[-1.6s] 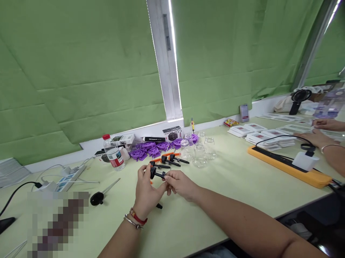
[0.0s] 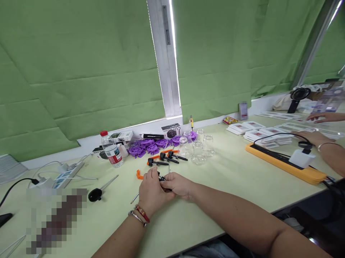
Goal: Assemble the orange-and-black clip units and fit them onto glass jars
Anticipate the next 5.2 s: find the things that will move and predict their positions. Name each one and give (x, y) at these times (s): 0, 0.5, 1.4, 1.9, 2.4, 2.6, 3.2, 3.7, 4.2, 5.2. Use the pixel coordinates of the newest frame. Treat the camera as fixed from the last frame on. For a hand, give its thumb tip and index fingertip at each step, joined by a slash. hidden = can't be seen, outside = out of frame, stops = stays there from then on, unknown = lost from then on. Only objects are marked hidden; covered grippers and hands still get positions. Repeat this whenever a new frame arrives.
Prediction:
orange-and-black clip unit: (161, 179) (145, 175) (158, 192) (160, 193) (160, 193) (160, 193) (160, 193) (159, 193) (158, 193) (157, 189)
left hand: (169, 189)/(158, 167) (154, 174)/(152, 171) (155, 169)/(168, 190) (157, 169)/(169, 189) (157, 170)/(169, 189) (157, 169)/(169, 190) (157, 170)/(170, 189) (157, 169)/(169, 189) (155, 169)/(166, 190) (154, 168)/(165, 187)
right hand: (157, 184)/(165, 189) (174, 169)/(171, 170) (166, 171)/(166, 173) (164, 181)/(163, 185) (165, 182)/(164, 184) (165, 182)/(164, 184) (164, 184)/(165, 184) (165, 186)/(164, 185) (166, 191)/(164, 183) (164, 191)/(165, 183)

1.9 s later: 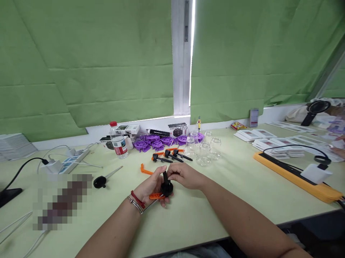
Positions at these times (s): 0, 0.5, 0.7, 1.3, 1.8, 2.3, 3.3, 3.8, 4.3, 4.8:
orange-and-black clip unit: (167, 188) (167, 188) (167, 188) (167, 188) (166, 188) (165, 188) (164, 184) (163, 180) (160, 167) (149, 156)
left hand: (165, 165)/(174, 186) (165, 165)/(174, 186) (164, 165)/(174, 186) (164, 165)/(175, 186) (164, 165)/(174, 186) (163, 164)/(171, 186) (161, 163)/(170, 183) (158, 162)/(169, 178) (171, 181)/(157, 153) (134, 160)/(125, 154)
right hand: (170, 177)/(169, 181) (171, 178)/(170, 180) (170, 178)/(170, 180) (170, 180)/(170, 180) (171, 182)/(170, 181) (172, 187)/(170, 179) (170, 187)/(171, 179) (168, 176)/(172, 179) (165, 175)/(164, 182) (162, 162)/(164, 164)

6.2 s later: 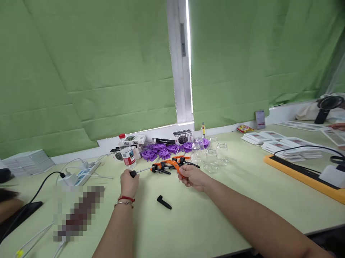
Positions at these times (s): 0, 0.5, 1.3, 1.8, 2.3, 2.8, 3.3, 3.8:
black round cap with metal rod: (133, 173) (158, 171) (169, 177) (170, 181) (158, 174) stops
orange plastic lever: (175, 166) (183, 162) (177, 170) (176, 175) (163, 168) stops
black plastic handle: (164, 203) (164, 203) (164, 203) (164, 203) (164, 203) (164, 203) (173, 181) (175, 186)
left hand: (137, 175)/(134, 172) (166, 171)/(158, 168) (176, 180)/(171, 166) (168, 176)/(173, 173) (155, 166)/(160, 165) (154, 166)/(158, 166) (151, 168)/(156, 167) (151, 168)/(156, 168)
right hand: (177, 169)/(180, 173) (183, 168)/(185, 171) (179, 174)/(181, 180) (177, 177)/(182, 180) (186, 173)/(184, 172) (171, 191)/(173, 190) (176, 186)/(176, 185) (180, 190)/(180, 192)

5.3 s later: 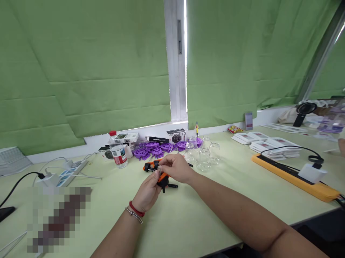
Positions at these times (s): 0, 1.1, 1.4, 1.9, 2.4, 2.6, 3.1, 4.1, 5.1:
black round cap with metal rod: (163, 182) (155, 175) (151, 172) (151, 172) (154, 172) (155, 173) (153, 171) (155, 173) (158, 169)
orange plastic lever: (162, 176) (158, 169) (155, 167) stops
black plastic handle: (172, 186) (170, 184) (167, 184) (166, 185) (167, 185) (167, 186) (169, 187) (166, 184) (170, 180)
left hand: (160, 170)/(165, 172) (152, 170)/(155, 168) (149, 170)/(151, 166) (148, 169)/(150, 165) (150, 169)/(155, 166) (152, 169)/(156, 166) (151, 169)/(155, 165) (152, 169)/(152, 167) (163, 173)/(159, 165)
right hand: (160, 167)/(159, 167) (173, 185)/(172, 184) (171, 187)/(169, 186) (170, 189)/(168, 186) (171, 187)/(167, 191) (170, 186)/(167, 191) (167, 183)/(166, 190) (166, 188)/(166, 192) (171, 180)/(168, 187)

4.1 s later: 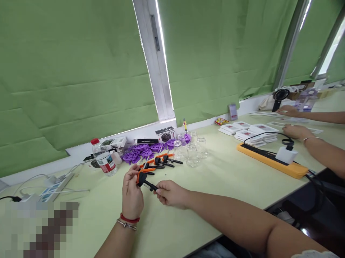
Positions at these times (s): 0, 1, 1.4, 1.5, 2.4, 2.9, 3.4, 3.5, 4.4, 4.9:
black round cap with metal rod: (141, 178) (144, 175) (147, 174) (147, 175) (155, 181) (155, 182) (156, 182) (156, 182) (152, 188) (151, 191)
orange plastic lever: (144, 171) (142, 170) (145, 169) (146, 170) (153, 176) hidden hidden hidden hidden hidden
black plastic handle: (154, 188) (157, 184) (160, 183) (161, 184) (162, 193) (163, 192) (163, 194) (162, 194) hidden hidden
left hand: (138, 175)/(137, 173) (150, 177)/(145, 169) (163, 187)/(146, 167) (166, 191)/(146, 168) (166, 195)/(156, 176) (169, 197)/(155, 174) (168, 196)/(156, 175) (167, 195)/(156, 175) (163, 197)/(157, 181) (162, 200)/(161, 188)
right hand: (155, 192)/(156, 195) (157, 183)/(156, 190) (158, 181)/(159, 189) (158, 181)/(159, 190) (154, 190)/(161, 196) (154, 188)/(161, 195) (153, 188)/(161, 195) (153, 187)/(160, 196) (167, 175)/(166, 177) (157, 191)/(156, 194)

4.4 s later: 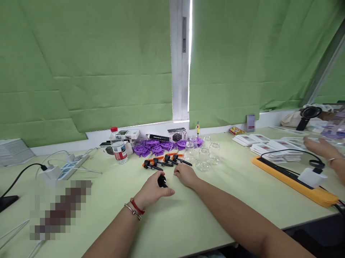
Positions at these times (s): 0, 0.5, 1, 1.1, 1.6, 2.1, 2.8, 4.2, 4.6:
left hand: (172, 191)/(167, 175) (172, 194)/(171, 183) (171, 197)/(171, 185) (172, 197)/(171, 186) (171, 198)/(170, 187) (170, 196)/(169, 185) (169, 193)/(168, 182) (166, 193)/(161, 167) (170, 191)/(161, 166)
right hand: (175, 173)/(174, 174) (167, 185)/(165, 187) (168, 186)/(166, 187) (168, 186)/(166, 187) (168, 187)/(167, 188) (167, 187)/(168, 186) (170, 189)/(167, 186) (163, 187)/(168, 196) (164, 184)/(164, 182)

